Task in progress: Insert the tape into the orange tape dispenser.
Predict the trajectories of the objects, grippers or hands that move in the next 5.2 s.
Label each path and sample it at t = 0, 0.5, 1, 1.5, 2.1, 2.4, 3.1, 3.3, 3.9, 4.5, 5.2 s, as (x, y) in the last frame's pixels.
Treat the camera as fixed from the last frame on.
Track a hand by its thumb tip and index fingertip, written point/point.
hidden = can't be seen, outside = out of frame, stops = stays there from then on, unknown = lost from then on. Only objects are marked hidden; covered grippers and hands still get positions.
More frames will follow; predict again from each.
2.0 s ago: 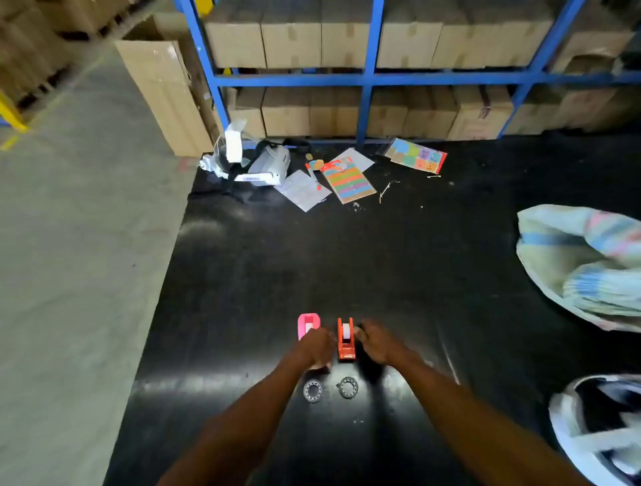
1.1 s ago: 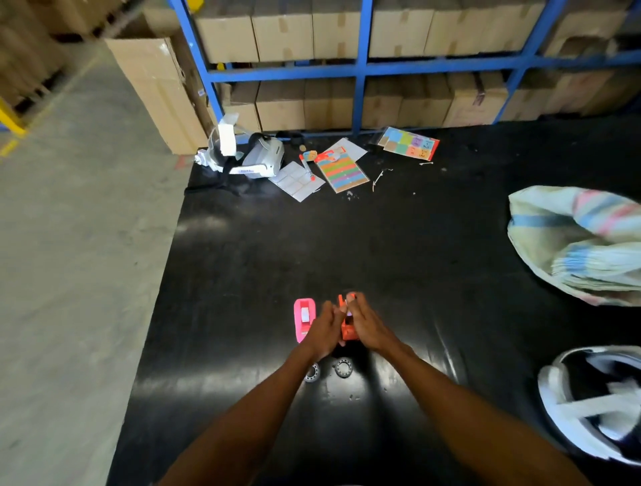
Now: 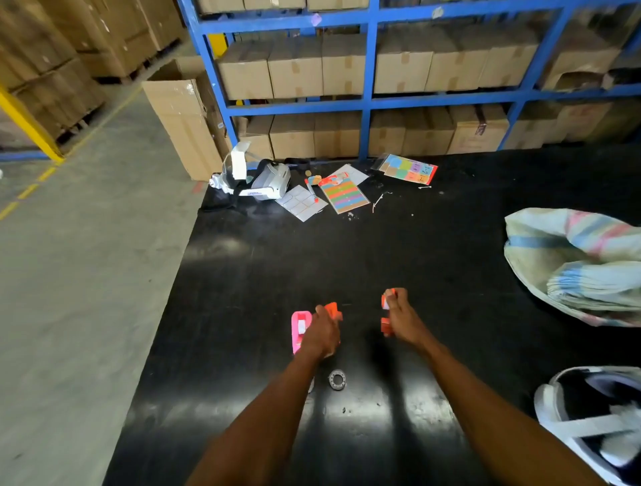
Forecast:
orange tape dispenser body: (388, 314) (366, 309) (361, 309) (364, 330) (360, 337) (364, 334) (384, 329) (381, 329) (372, 340) (364, 357) (364, 363)
orange dispenser side cover: (334, 314) (334, 324) (329, 321) (330, 326) (331, 331) stops
small whitish tape roll: (387, 299) (364, 299) (360, 300) (363, 316) (352, 320) (344, 323) (368, 375) (371, 378) (366, 376) stops
small clear tape roll: (338, 380) (338, 380) (338, 380) (338, 380) (338, 380) (338, 380) (338, 379) (339, 379) (339, 379) (340, 356) (349, 351)
left hand: (330, 308)/(330, 304) (345, 332)/(329, 325) (338, 332)/(332, 332) (356, 307)/(364, 313) (352, 325)/(354, 321) (347, 326)/(343, 323) (372, 375)/(363, 366) (373, 378)/(364, 362) (346, 391)/(338, 365) (355, 367)/(342, 349) (353, 369)/(351, 345)
right hand: (386, 291)/(387, 302) (366, 289)/(360, 296) (363, 284)/(354, 290) (367, 303)/(357, 306) (361, 311)/(352, 311) (368, 309)/(359, 312) (386, 308)/(377, 309) (385, 309)/(376, 309) (375, 318)/(366, 319) (364, 335)/(355, 334) (359, 339)/(349, 339)

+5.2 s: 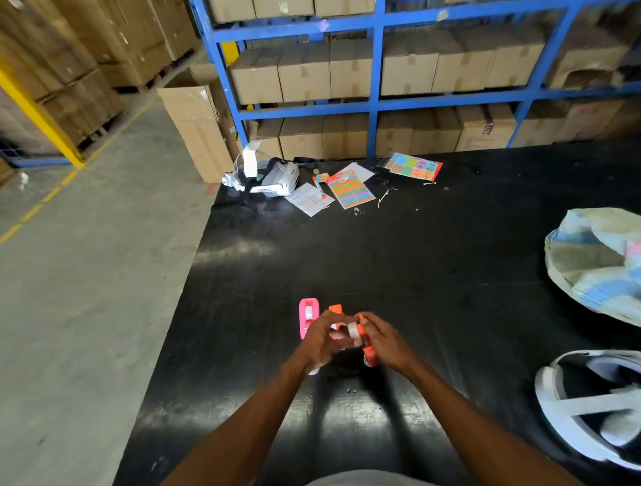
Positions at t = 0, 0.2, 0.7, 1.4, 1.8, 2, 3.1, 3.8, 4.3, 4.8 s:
orange tape dispenser body: (367, 340) (367, 337) (365, 329) (369, 323) (371, 317) (371, 314) (358, 314) (350, 316) (338, 295) (328, 302)
orange dispenser side cover: (335, 313) (335, 313) (335, 313) (336, 311) (340, 312) (340, 308) (346, 312) (338, 315) (328, 293) (317, 300)
small clear tape roll: (353, 330) (355, 328) (360, 315) (367, 312) (370, 306) (369, 303) (355, 300) (348, 301) (338, 282) (326, 289)
left hand: (356, 345)/(355, 324) (362, 340)/(360, 321) (359, 312)/(356, 309) (342, 314)/(334, 308) (350, 316)/(329, 308) (349, 309)/(335, 310) (348, 302)/(356, 307) (342, 303)/(348, 310) (324, 280)/(341, 289) (317, 287)/(337, 300)
right hand: (363, 319)/(353, 320) (368, 315)/(354, 318) (366, 306)/(354, 309) (372, 304)/(363, 302) (374, 296)/(367, 296) (374, 295)/(367, 296) (362, 293)/(351, 297) (352, 291)/(342, 297) (346, 272)/(334, 276) (335, 278)/(326, 276)

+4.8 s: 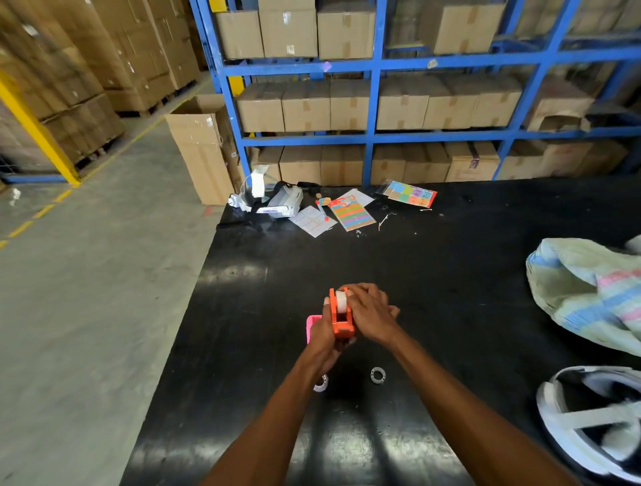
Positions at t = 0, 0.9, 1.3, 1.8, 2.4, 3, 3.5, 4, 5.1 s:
orange tape dispenser body: (343, 315) (336, 322) (322, 321) (323, 314) (329, 312) (352, 338) (359, 332) stops
orange dispenser side cover: (334, 312) (328, 317) (314, 315) (316, 310) (323, 309) (345, 335) (352, 336) stops
small clear tape roll: (342, 302) (336, 307) (321, 308) (324, 304) (330, 300) (355, 328) stops
left hand: (333, 300)/(351, 312) (323, 302)/(340, 324) (310, 307)/(329, 323) (312, 308)/(330, 315) (316, 299)/(339, 319) (344, 322)/(344, 339) (362, 340)/(361, 339) (352, 338)/(359, 328) (358, 347)/(361, 338)
right hand: (350, 291)/(340, 289) (338, 295)/(335, 299) (328, 308)/(327, 313) (329, 336)/(326, 333) (351, 323)/(348, 323) (352, 338)/(350, 339) (358, 335)/(358, 331) (360, 334)/(357, 326) (364, 338)/(358, 332)

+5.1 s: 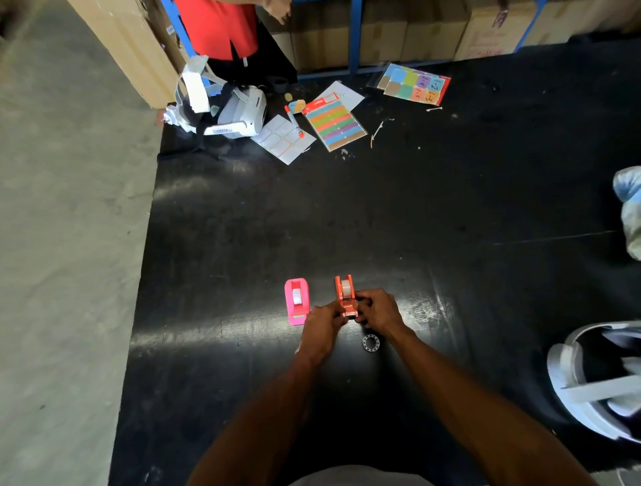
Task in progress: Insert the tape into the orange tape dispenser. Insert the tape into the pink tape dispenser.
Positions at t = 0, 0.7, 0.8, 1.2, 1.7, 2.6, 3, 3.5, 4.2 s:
small whitish tape roll: (297, 297) (297, 297) (297, 297) (297, 297) (297, 297) (297, 297) (298, 295) (299, 304) (300, 336)
left hand: (347, 318)/(350, 307) (339, 321)/(337, 308) (345, 324)/(339, 306) (337, 324)/(335, 306) (269, 337)/(268, 317) (308, 325)/(293, 278) (305, 327)/(293, 277) (290, 314)/(290, 303) (286, 343)/(290, 340)
right hand: (354, 304)/(347, 297) (357, 311)/(351, 309) (355, 312)/(350, 313) (364, 304)/(360, 305) (321, 312)/(321, 310) (293, 299)/(294, 289) (297, 300)/(294, 289) (299, 309)/(303, 306) (307, 347)/(308, 346)

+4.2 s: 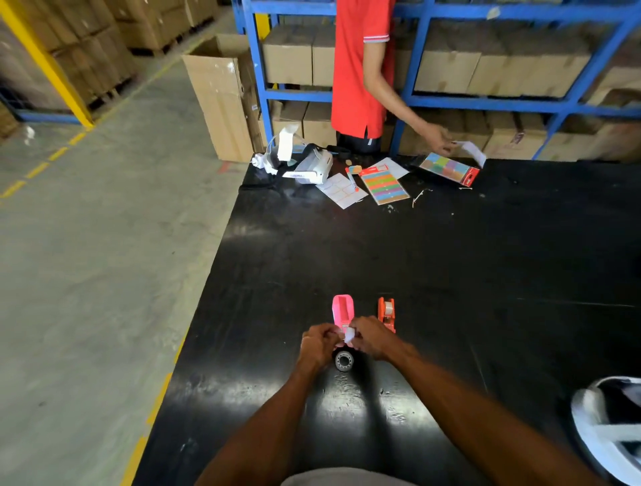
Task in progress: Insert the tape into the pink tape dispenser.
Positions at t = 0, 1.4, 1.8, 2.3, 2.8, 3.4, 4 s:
small clear tape roll: (344, 361) (346, 337) (346, 332) (342, 320) (341, 320) (340, 315) (349, 321)
small whitish tape roll: (349, 335) (367, 374) stops
left hand: (337, 337)/(340, 336) (332, 338)/(330, 339) (332, 332)/(331, 331) (336, 326)/(338, 321) (336, 327)/(341, 320) (335, 324)/(337, 319) (346, 330)/(349, 321)
right hand: (356, 342)/(356, 343) (346, 343)/(347, 345) (345, 345)/(347, 326) (338, 325)/(345, 317) (338, 327)/(341, 314) (338, 321)/(334, 319) (346, 323)/(343, 331)

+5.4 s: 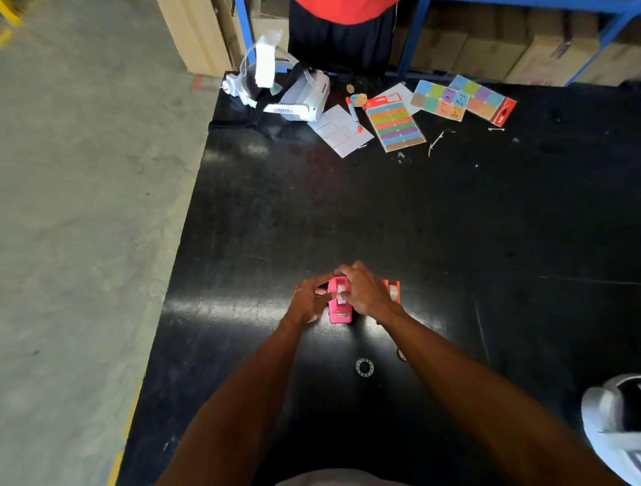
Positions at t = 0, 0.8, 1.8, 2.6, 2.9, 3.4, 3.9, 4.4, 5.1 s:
small whitish tape roll: (403, 354) (403, 354) (403, 354) (403, 354) (403, 354) (403, 354) (403, 354) (398, 365) (392, 381)
small whitish tape roll: (365, 367) (365, 367) (365, 367) (365, 367) (365, 367) (365, 367) (365, 367) (365, 367) (358, 380)
left hand: (339, 295)/(339, 278) (334, 296)/(336, 277) (337, 295)/(337, 278) (338, 294)/(337, 278) (336, 295)/(336, 278) (336, 295)/(334, 278) (335, 295)/(334, 276) (328, 321)/(330, 308) (362, 392)/(364, 376)
right hand: (338, 293)/(338, 274) (342, 294)/(342, 292) (343, 288)/(343, 290) (345, 296)/(345, 298) (343, 307)/(346, 308) (343, 328)/(345, 330) (347, 328)/(344, 326) (372, 362)/(372, 363) (396, 387)/(388, 374)

